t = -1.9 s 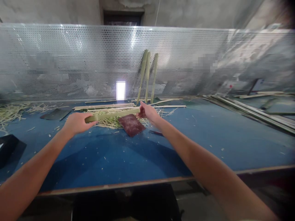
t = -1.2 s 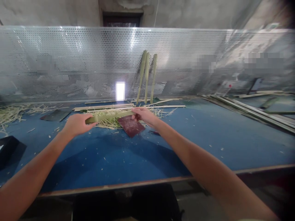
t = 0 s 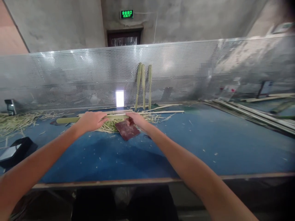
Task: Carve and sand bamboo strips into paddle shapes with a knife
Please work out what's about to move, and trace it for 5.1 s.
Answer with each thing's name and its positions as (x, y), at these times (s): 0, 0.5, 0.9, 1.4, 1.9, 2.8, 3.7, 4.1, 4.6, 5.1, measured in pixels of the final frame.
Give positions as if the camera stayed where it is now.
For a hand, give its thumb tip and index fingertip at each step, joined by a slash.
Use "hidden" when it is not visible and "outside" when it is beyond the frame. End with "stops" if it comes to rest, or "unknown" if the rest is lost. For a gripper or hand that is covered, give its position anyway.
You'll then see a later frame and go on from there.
paddle-shaped bamboo strip: (93, 119) (96, 124) (91, 128) (90, 130) (92, 131) (90, 129) (103, 123) (108, 122) stops
left hand: (108, 119)/(106, 118) (110, 123)/(104, 124) (104, 127)/(98, 130) (106, 129)/(100, 133) (107, 130)/(101, 134) (105, 127)/(99, 131) (100, 124)/(93, 126) stops
right hand: (124, 112)/(126, 120) (122, 115)/(125, 124) (115, 127)/(113, 125) (111, 129)/(108, 130) (111, 130)/(110, 131) (115, 125)/(115, 124) (120, 120)/(125, 126) (121, 120)/(127, 124) (120, 120)/(126, 125) (124, 117)/(128, 121)

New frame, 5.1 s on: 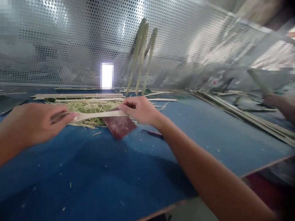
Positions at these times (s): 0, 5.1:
paddle-shaped bamboo strip: (87, 115) (82, 133)
right hand: (119, 103)/(124, 111) (125, 209)/(125, 195)

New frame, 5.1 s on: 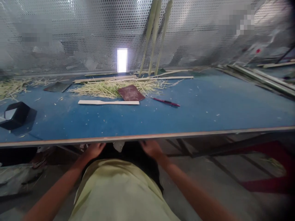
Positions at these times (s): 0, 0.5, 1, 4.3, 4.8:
right hand: (137, 146)/(137, 142) (126, 150)/(125, 147) (128, 156)/(130, 163) (153, 146)/(150, 143) (148, 148)/(145, 141)

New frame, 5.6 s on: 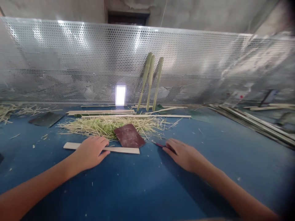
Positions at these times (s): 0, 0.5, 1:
paddle-shaped bamboo strip: (102, 149) (96, 145) (88, 148)
slim dark red carving knife: (167, 147) (156, 113) (127, 132)
left hand: (110, 150)/(109, 146) (98, 145)/(105, 138) (99, 146)/(107, 141)
right hand: (164, 147)/(169, 151) (151, 119)/(149, 119) (126, 127)/(122, 140)

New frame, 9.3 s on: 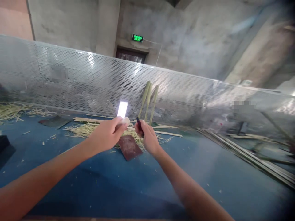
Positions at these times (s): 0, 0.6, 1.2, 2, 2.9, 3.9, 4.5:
paddle-shaped bamboo strip: (102, 139) (103, 141) (119, 143) (119, 141) (118, 139) (116, 158) (100, 210)
slim dark red carving knife: (139, 125) (148, 126) (150, 103) (147, 100) (145, 97) hidden hidden
left hand: (127, 126)/(122, 131) (138, 114)/(129, 127) (153, 102)/(144, 113) (161, 103)/(137, 113) (151, 98)/(137, 112) (161, 97)/(140, 113) (121, 157)/(115, 169)
right hand: (140, 119)/(136, 132) (149, 125)/(143, 132) (155, 88)/(156, 113) (149, 93)/(152, 108) (152, 88)/(148, 110) (157, 87)/(151, 110) (117, 161)/(121, 168)

